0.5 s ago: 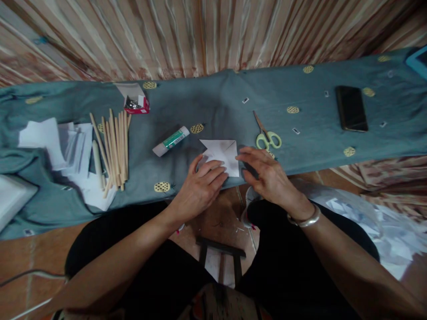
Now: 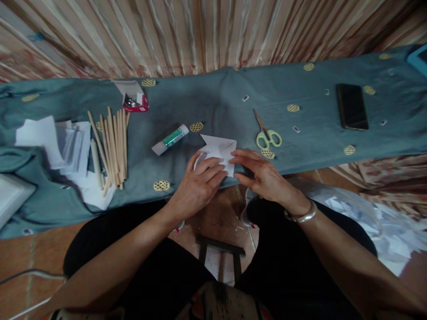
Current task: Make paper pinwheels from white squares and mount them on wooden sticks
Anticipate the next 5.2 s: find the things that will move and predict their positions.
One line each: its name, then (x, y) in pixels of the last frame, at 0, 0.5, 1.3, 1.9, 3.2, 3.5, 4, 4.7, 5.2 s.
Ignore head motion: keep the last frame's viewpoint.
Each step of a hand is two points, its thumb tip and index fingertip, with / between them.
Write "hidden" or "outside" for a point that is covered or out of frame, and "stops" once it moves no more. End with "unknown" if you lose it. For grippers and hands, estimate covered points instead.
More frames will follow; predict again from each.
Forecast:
white paper pinwheel: (218, 157) (213, 158) (214, 158) (210, 156) (208, 157) stops
left hand: (220, 181)/(228, 175) (217, 179)/(223, 178) (214, 181)/(221, 178) stops
right hand: (236, 174)/(227, 164) (225, 182)/(219, 169) (222, 170)/(220, 173) (219, 163)/(216, 163) (218, 160)/(216, 157) (218, 160)/(215, 157) (218, 160)/(215, 158) (216, 164)/(209, 161) (224, 158)/(211, 153)

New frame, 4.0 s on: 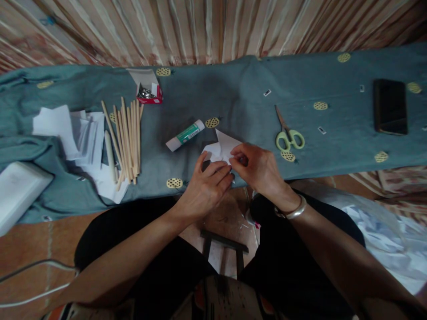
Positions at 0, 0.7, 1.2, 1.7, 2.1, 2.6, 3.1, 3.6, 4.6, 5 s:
white paper pinwheel: (223, 156) (222, 155) (222, 155) (226, 153) (243, 157) (248, 157) stops
left hand: (230, 183)/(234, 178) (229, 183)/(234, 178) (231, 182)/(235, 177) (232, 183)/(236, 175) (232, 173)/(239, 169) (233, 165)/(238, 161) (237, 168)/(240, 162) (240, 168)/(240, 163) (241, 177)/(248, 170) (240, 180)/(249, 173)
right hand: (234, 159)/(230, 156) (232, 164)/(224, 160) (242, 158)/(227, 151) (247, 146)/(241, 135) (262, 159)/(262, 154) (269, 168)/(260, 165) (242, 174)/(244, 172) (248, 168)/(247, 167) (248, 161)/(247, 165) (253, 161)/(251, 166)

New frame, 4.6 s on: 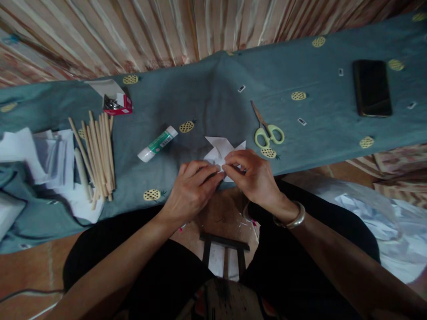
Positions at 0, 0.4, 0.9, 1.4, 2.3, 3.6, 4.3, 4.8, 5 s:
left hand: (218, 183)/(224, 175) (217, 186)/(227, 177) (218, 186)/(226, 176) (219, 186)/(228, 175) (220, 186)/(228, 175) (210, 173)/(218, 166) (206, 176)/(211, 168) (194, 171)/(198, 163) (197, 178)/(201, 172)
right hand: (225, 165)/(224, 169) (229, 165)/(227, 170) (234, 167)/(227, 172) (234, 168)/(228, 173) (234, 168)/(225, 166) (227, 165)/(223, 173) (247, 156)/(235, 153) (237, 159)/(230, 157) (245, 150)/(236, 148)

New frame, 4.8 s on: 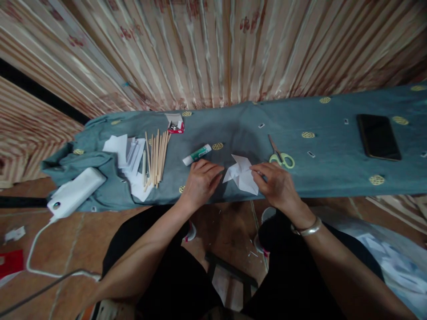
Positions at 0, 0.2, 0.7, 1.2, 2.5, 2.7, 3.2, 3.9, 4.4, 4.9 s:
left hand: (221, 174)/(224, 169) (222, 179)/(225, 176) (241, 196)/(247, 190) (239, 192)/(242, 187) (240, 192)/(247, 186) stops
right hand: (254, 172)/(248, 170) (261, 166)/(254, 164) (267, 175)/(257, 170) (250, 193)/(245, 188) (249, 180)/(247, 183) (249, 180)/(247, 184) (249, 180)/(247, 184) (252, 181)/(241, 176) (250, 181)/(242, 178) (259, 179)/(246, 174)

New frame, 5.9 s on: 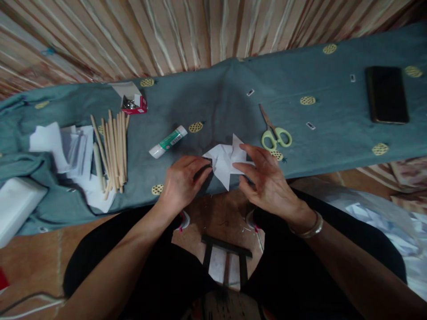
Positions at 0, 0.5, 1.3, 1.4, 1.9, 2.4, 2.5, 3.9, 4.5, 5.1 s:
left hand: (211, 169)/(211, 164) (220, 170)/(217, 169) (224, 167)/(222, 169) (221, 165)/(222, 164) (214, 165)/(220, 159) (212, 162)/(217, 159) (220, 166)/(217, 162) (224, 165)/(223, 166) (221, 166)/(221, 166) (221, 167)/(221, 166)
right hand: (242, 177)/(233, 169) (243, 177)/(231, 169) (243, 176)/(228, 168) (243, 176)/(228, 168) (242, 174)/(232, 170) (240, 174)/(231, 170) (240, 174)/(232, 170) (240, 174)/(231, 171) (241, 171)/(240, 166) (239, 166)/(240, 171)

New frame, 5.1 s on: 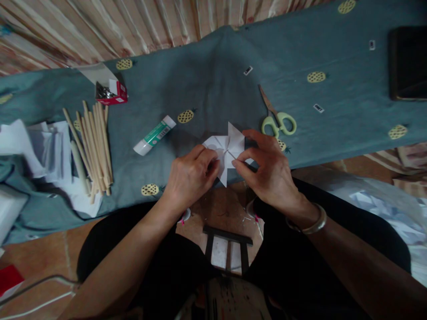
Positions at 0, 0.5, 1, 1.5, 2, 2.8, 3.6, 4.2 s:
left hand: (216, 162)/(216, 161) (217, 161)/(217, 162) (223, 163)/(219, 165) (223, 164)/(221, 166) (225, 167)/(225, 162) (227, 168)/(227, 162) (226, 167)/(226, 160) (216, 161)/(220, 158)
right hand: (237, 159)/(237, 165) (237, 159)/(237, 165) (237, 158)/(236, 164) (236, 159)/(236, 164) (236, 159)/(235, 164) (236, 160)/(231, 156) (235, 161)/(224, 155) (228, 172)/(224, 158)

